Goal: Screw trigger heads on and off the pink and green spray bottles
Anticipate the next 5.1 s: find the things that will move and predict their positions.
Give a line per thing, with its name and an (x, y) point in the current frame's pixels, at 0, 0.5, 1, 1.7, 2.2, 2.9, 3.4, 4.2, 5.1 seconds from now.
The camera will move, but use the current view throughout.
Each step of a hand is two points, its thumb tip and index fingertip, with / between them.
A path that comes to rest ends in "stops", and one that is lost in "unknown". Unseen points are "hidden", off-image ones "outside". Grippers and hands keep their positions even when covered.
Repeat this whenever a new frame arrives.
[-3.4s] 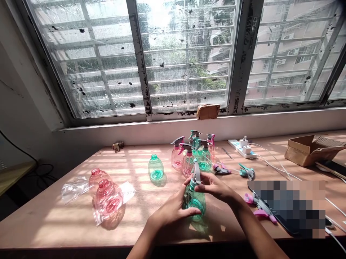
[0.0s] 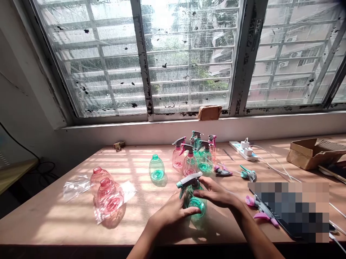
grey and teal trigger head: (190, 181) (192, 173) (195, 172) (195, 175) (196, 175) (199, 177) (197, 179) (195, 176) (190, 170)
right hand: (192, 193)/(185, 185) (192, 185)/(190, 183) (199, 184)/(189, 185) (197, 183)/(183, 185) (187, 184)/(181, 181) (195, 197)/(184, 177) (206, 193)/(195, 179) (194, 195)/(184, 185) (185, 183)/(181, 176)

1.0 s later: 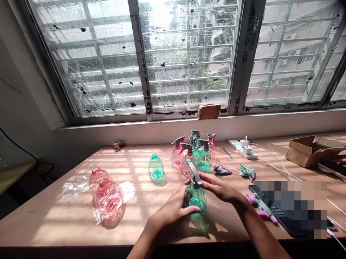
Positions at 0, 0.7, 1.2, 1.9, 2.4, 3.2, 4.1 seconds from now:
grey and teal trigger head: (194, 172) (194, 174) (196, 175) (199, 176) (196, 179) (194, 176) (189, 170)
left hand: (201, 213)/(197, 185) (199, 210)/(198, 189) (198, 208)/(196, 187) (200, 213)/(198, 189) (201, 213)/(198, 186) (200, 213)/(198, 188) (197, 206)/(195, 183)
right hand: (198, 184)/(188, 185) (196, 182)/(182, 184) (186, 184)/(181, 181) (195, 197)/(183, 177) (205, 192)/(194, 179) (193, 194)/(183, 185) (184, 183)/(181, 176)

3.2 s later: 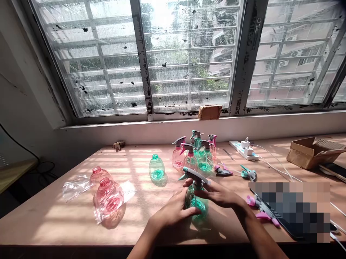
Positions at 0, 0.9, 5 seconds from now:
green spray bottle: (197, 204) (196, 202) (188, 181)
grey and teal trigger head: (195, 176) (191, 170) (191, 160)
left hand: (201, 214)/(198, 188) (198, 207)/(196, 183) (163, 178)/(162, 165)
right hand: (194, 195)/(184, 186) (185, 183)/(182, 176) (193, 181)/(193, 176)

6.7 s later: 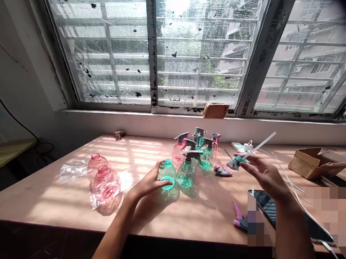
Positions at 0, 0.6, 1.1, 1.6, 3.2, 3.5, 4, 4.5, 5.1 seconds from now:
green spray bottle: (168, 176) (181, 193) (196, 204) (196, 204) (210, 225) (204, 221) (196, 202) (204, 214) (226, 239)
grey and teal trigger head: (238, 163) (245, 186) (259, 187) (222, 174) hidden (243, 186) (218, 165) (220, 162) (267, 202)
left hand: (172, 183)/(169, 162) (188, 211)/(187, 179) (206, 227)/(200, 188) (205, 226)/(200, 190) (205, 252)/(212, 198) (216, 239)/(210, 189) (208, 210)/(198, 170) (217, 227)/(209, 176) (215, 242)/(231, 217)
right hand: (242, 164)/(242, 159) (257, 172)/(243, 165) (240, 177)/(233, 172) (207, 175)/(202, 175) unknown

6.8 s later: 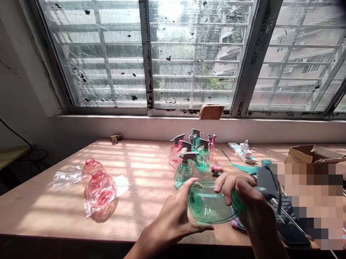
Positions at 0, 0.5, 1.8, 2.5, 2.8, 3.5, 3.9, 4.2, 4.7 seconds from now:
green spray bottle: (212, 201) (205, 206) (165, 168) stops
grey and teal trigger head: (266, 184) (224, 182) (166, 147) stops
pink spray bottle: (101, 191) (101, 191) (101, 191) (125, 198) (135, 200) (176, 202) (188, 219) (187, 220) (179, 228)
grey and pink trigger head: (238, 225) (238, 225) (238, 225) (238, 219) (269, 216) hidden hidden (217, 205) hidden
right hand: (234, 179)/(230, 205) (206, 180)/(204, 200) (237, 208)/(227, 188) (225, 207)/(226, 204) (258, 187)/(248, 189) (243, 175)/(242, 185) (212, 175)/(210, 182) (198, 176)/(199, 184) (215, 172)/(198, 169)

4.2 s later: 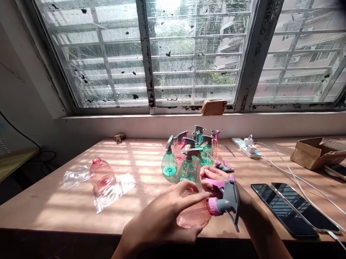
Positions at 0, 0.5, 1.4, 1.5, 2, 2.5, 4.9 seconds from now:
pink spray bottle: (193, 214) (187, 221) (178, 208) (181, 202) (180, 206) (179, 201) (204, 171)
grey and pink trigger head: (227, 198) (214, 185) (206, 185) (204, 175) (201, 178) (205, 183) (274, 169)
left hand: (196, 231)/(216, 197) (193, 220)/(205, 185) (185, 209)/(196, 181) (187, 206)/(199, 182) (184, 208)/(200, 184) (185, 209)/(195, 180) unknown
right hand: (203, 172)/(204, 180) (221, 167)/(203, 165) (209, 188)/(202, 178) (203, 185)/(200, 176) (227, 177)/(218, 158) (213, 184)/(207, 171) (233, 179)/(240, 167)

